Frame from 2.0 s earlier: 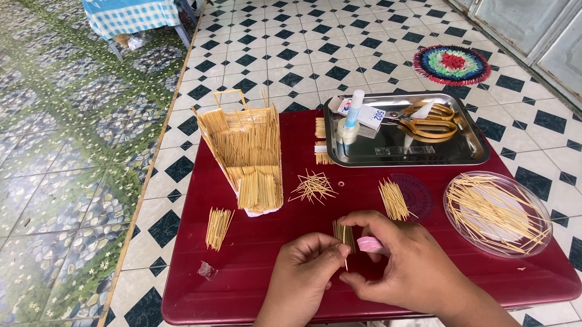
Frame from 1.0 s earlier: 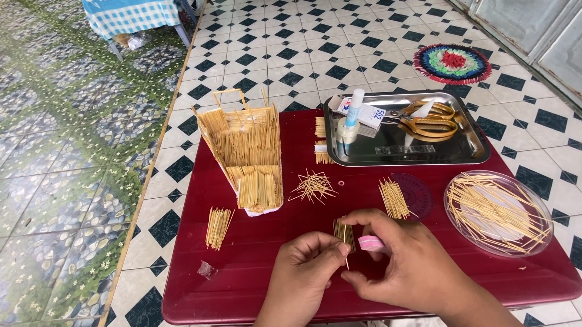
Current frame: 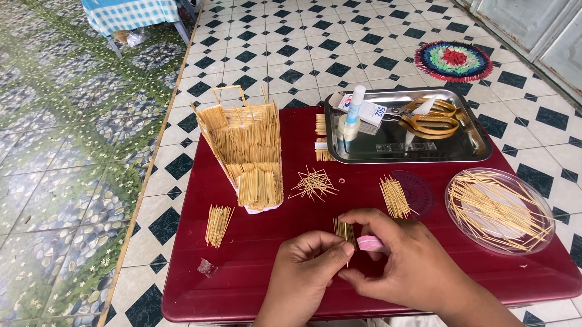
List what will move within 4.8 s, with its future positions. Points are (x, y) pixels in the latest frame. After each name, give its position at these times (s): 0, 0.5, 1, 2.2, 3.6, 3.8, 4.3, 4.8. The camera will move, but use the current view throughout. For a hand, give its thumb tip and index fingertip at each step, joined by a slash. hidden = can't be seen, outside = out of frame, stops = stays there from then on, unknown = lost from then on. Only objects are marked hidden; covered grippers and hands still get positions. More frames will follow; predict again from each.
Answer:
pink nail file: (371, 243) (371, 242) (372, 241) (418, 198) (511, 186) (512, 184) (379, 226) (369, 232)
wooden toothpick: (346, 246) (346, 246) (346, 244) hidden hidden hidden (348, 228) (340, 241)
left hand: (351, 245)/(354, 255) (350, 245)/(350, 256) (349, 244)/(350, 252) (321, 223)/(331, 222) (318, 224)/(332, 224) (319, 224)/(332, 224) (343, 237)/(350, 239) (346, 241)/(350, 241)
right hand: (346, 275)/(342, 223) (348, 275)/(343, 225) (348, 273)/(344, 221) (409, 198)/(428, 223) (501, 195)/(517, 212) (498, 193)/(516, 211) (351, 238)/(357, 248) (362, 221)/(355, 237)

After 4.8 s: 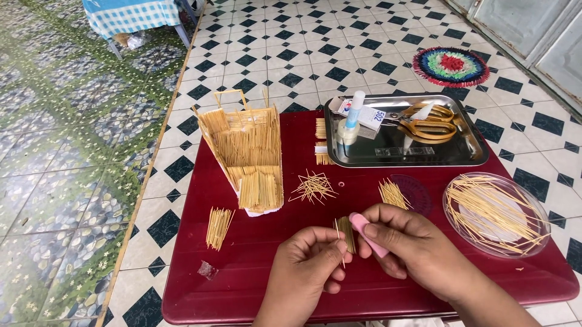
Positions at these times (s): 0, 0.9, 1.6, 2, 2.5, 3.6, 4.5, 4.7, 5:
pink nail file: (368, 234) (368, 218) (369, 218) (382, 222) (371, 245) (369, 231) (507, 186) (500, 193) (491, 197)
wooden toothpick: (340, 243) (347, 262) (346, 255) (341, 247) (347, 249) (344, 224) hidden hidden hidden
left hand: (346, 244)/(350, 243) (352, 256)/(355, 259) (351, 253)/(353, 258) (345, 247)/(348, 250) (351, 247)/(352, 252) (326, 234)/(329, 222) (308, 228)/(317, 219) stops
right hand: (362, 223)/(354, 239) (363, 225)/(368, 240) (360, 219)/(369, 238) (368, 245)/(360, 217) (346, 278)/(338, 226) (347, 232)/(350, 227) (492, 194)/(509, 207) (485, 208)/(509, 217) (474, 206)/(499, 218)

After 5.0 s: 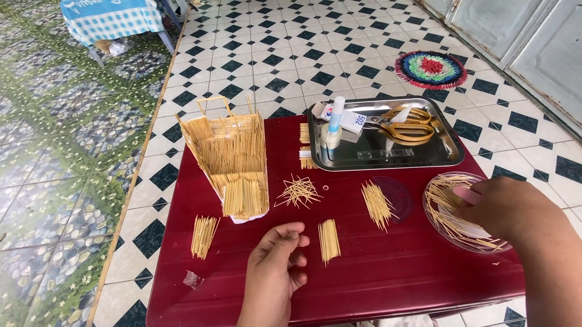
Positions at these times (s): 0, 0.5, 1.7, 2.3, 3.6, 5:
pink nail file: (467, 195) (470, 187) (345, 231) (375, 213) (352, 252) (351, 233)
wooden toothpick: hidden hidden (324, 239) (321, 241) (329, 255) (334, 260)
left hand: (295, 235)/(303, 224) (296, 235)/(305, 225) (323, 242)/(327, 241) (326, 248)/(329, 237) (332, 253)/(334, 263) (339, 260)/(340, 260)
right hand: (452, 205)/(476, 215) (456, 186)/(467, 191) (320, 242)/(326, 257) (350, 230)/(341, 215) (334, 284)/(321, 232) (347, 237)/(352, 250)

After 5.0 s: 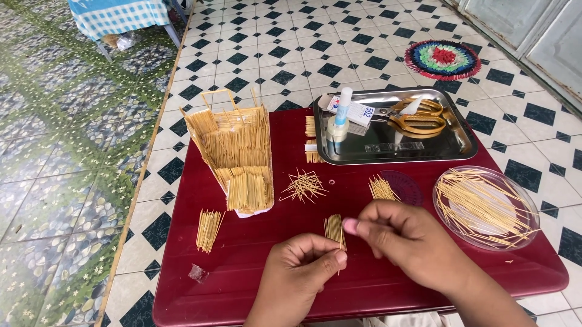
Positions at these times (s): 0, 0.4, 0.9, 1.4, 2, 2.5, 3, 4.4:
pink nail file: (357, 228) (347, 242) (362, 217) (347, 251) (353, 238) (356, 227) (355, 215) (358, 244)
wooden toothpick: (340, 255) (339, 260) (334, 254) (315, 236) (325, 243) (341, 258) stops
left hand: (345, 255)/(346, 255) (341, 253)/(344, 257) (338, 251)/(342, 254) (325, 242)/(328, 245) (333, 248)/(338, 251) (346, 259)/(346, 263) (347, 258)/(344, 263) (344, 252)/(344, 258)
right hand: (354, 232)/(358, 245) (346, 237)/(351, 249) (363, 208)/(355, 225) (349, 239)/(351, 263) (356, 230)/(354, 250) (362, 225)/(361, 243) (357, 215)/(355, 229) (339, 285)/(326, 225)

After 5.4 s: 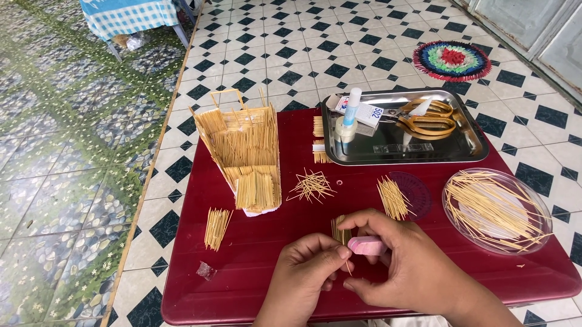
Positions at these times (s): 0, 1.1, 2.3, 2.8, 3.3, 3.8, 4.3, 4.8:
pink nail file: (366, 245) (367, 244) (373, 243) (366, 247) (366, 249) (376, 246) (408, 202) (502, 198)
wooden toothpick: (346, 253) (348, 254) (340, 237) (337, 251) (346, 258) (346, 247) hidden hidden
left hand: (347, 250)/(348, 259) (348, 251)/(348, 260) (333, 239)/(333, 230) (345, 248)/(346, 258) (353, 255)/(354, 260) (337, 237)/(338, 247) (320, 226)/(333, 232) (317, 227)/(332, 231)
right hand: (348, 284)/(336, 231) (348, 289)/(339, 231) (359, 251)/(360, 253) (345, 292)/(332, 217) (346, 293)/(332, 232) (350, 251)/(355, 245) (396, 201)/(410, 212) (476, 212)/(511, 220)

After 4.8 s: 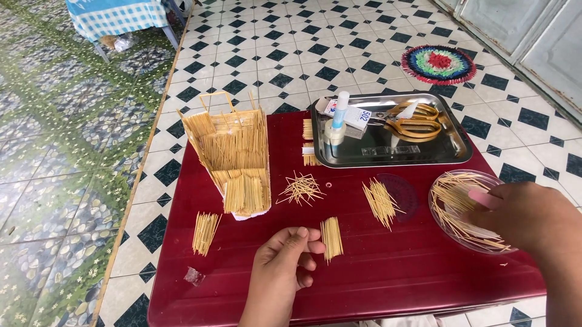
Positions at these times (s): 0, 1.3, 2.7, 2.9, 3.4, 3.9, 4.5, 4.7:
pink nail file: (485, 198) (473, 194) (454, 193) (402, 197) (358, 224) (456, 185) (356, 234) (349, 246)
wooden toothpick: hidden hidden hidden (391, 225) (338, 237) (325, 237) (328, 238) (336, 257)
left hand: (305, 230)/(320, 233) (305, 232)/(321, 234) (308, 232)/(323, 236) (322, 238)/(332, 242) (347, 257)/(349, 262) (332, 245)/(334, 244) (332, 248)/(336, 245) (339, 254)/(340, 254)
right hand: (461, 212)/(494, 219) (462, 199)/(476, 203) (436, 196)/(460, 222) (387, 214)/(393, 222) (340, 238)/(349, 250) (442, 193)/(458, 210) (353, 236)/(358, 246) (344, 249)/(346, 257)

